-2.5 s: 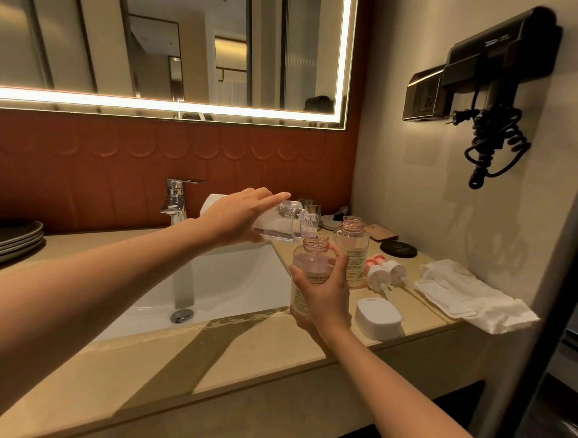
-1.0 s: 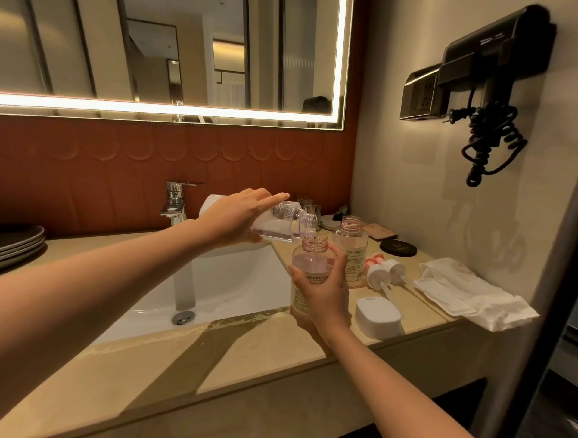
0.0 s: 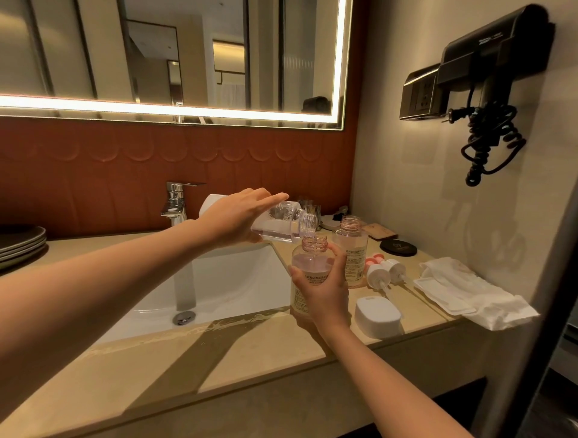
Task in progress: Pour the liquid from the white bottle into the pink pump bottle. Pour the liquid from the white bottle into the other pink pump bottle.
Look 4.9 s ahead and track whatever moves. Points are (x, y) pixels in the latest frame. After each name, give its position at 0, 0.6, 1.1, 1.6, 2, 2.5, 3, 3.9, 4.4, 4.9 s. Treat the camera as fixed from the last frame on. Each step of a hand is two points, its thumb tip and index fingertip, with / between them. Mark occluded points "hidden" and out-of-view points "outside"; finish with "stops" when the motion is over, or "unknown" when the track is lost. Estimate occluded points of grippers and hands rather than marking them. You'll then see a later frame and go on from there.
white translucent bottle: (258, 218) (258, 217) (260, 241) (274, 259) (271, 263) (268, 261) (267, 252) (246, 247) (249, 236) (247, 225)
pink pump bottle: (312, 277) (313, 277) (314, 275) (322, 256) (320, 245) stops
pink pump bottle: (350, 251) (350, 251) (350, 251) (350, 251) (350, 251) (351, 240) (362, 219) (276, 285) (286, 281) (289, 281)
left hand: (268, 232)/(290, 185) (268, 231)/(289, 184) (275, 257)/(270, 202) (295, 271)/(277, 222) (293, 269)/(270, 226) (289, 269)/(267, 225) (289, 258)/(268, 213) (261, 261)/(255, 203) (261, 250)/(267, 197) (259, 244)/(268, 197)
right hand: (291, 265)/(327, 240) (291, 266)/(327, 239) (298, 261)/(328, 234) (312, 248)/(342, 233) (360, 216)/(383, 213) (337, 221)/(357, 214) (352, 195)/(371, 191) (286, 251)/(308, 239) (290, 253)/(311, 237) (291, 254)/(311, 238)

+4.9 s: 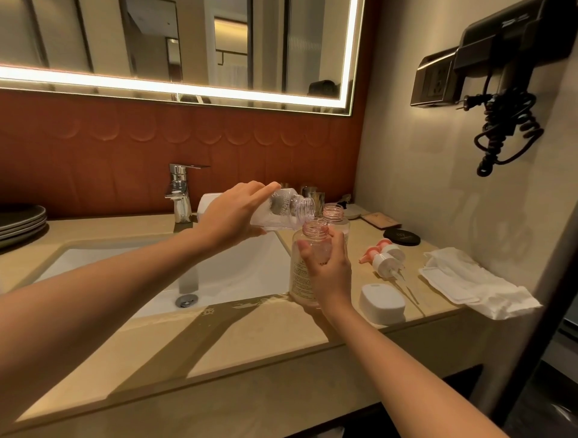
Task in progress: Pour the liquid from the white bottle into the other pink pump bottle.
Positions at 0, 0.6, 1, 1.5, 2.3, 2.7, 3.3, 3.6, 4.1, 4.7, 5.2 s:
white translucent bottle: (256, 210) (255, 202) (255, 200) stops

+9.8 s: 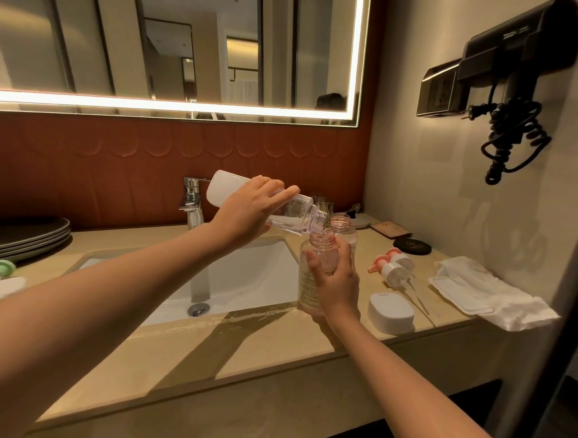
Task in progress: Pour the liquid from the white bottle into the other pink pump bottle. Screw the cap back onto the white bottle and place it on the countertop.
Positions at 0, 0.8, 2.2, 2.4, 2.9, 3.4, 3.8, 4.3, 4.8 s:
white translucent bottle: (266, 202) (268, 197) (278, 180) (280, 178) (274, 185) (267, 231) (290, 243) (310, 269) (305, 265)
pink pump bottle: (320, 274) (320, 274) (321, 273) (321, 273) (320, 274) (330, 269) (336, 266) stops
white square bottle cap: (391, 313) (391, 313) (391, 313) (391, 313) (391, 313) (391, 313) (391, 313) (386, 293) (299, 187)
left hand: (266, 224)/(290, 190) (268, 214)/(295, 186) (274, 206)/(310, 184) (274, 205)/(312, 183) (274, 204)/(305, 182) (288, 246)/(273, 199) (312, 241)/(284, 207) (334, 261)/(304, 227) (327, 258)/(297, 224)
right hand: (308, 249)/(330, 232) (309, 250)/(331, 233) (309, 251)/(331, 232) (310, 251)/(330, 232) (308, 250)/(329, 231) (319, 244)/(340, 231) (353, 252)/(374, 235) (359, 277)/(378, 266) (289, 167)/(290, 166)

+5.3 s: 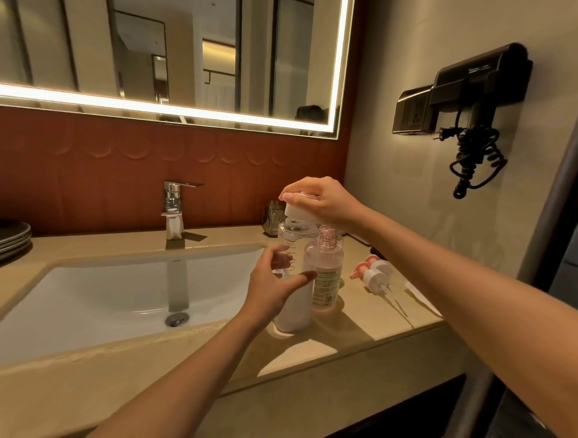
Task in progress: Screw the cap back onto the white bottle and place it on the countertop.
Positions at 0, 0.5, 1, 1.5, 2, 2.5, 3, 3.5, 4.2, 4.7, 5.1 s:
right hand: (283, 194)/(278, 193) (274, 201)/(270, 200) (279, 191)/(272, 193) (274, 203)/(270, 202) (272, 205)/(267, 199) (285, 208)/(278, 185) (283, 202)/(280, 183) (281, 213)/(279, 180) (277, 209)/(286, 191) (269, 207)/(287, 203) (272, 207)/(293, 207)

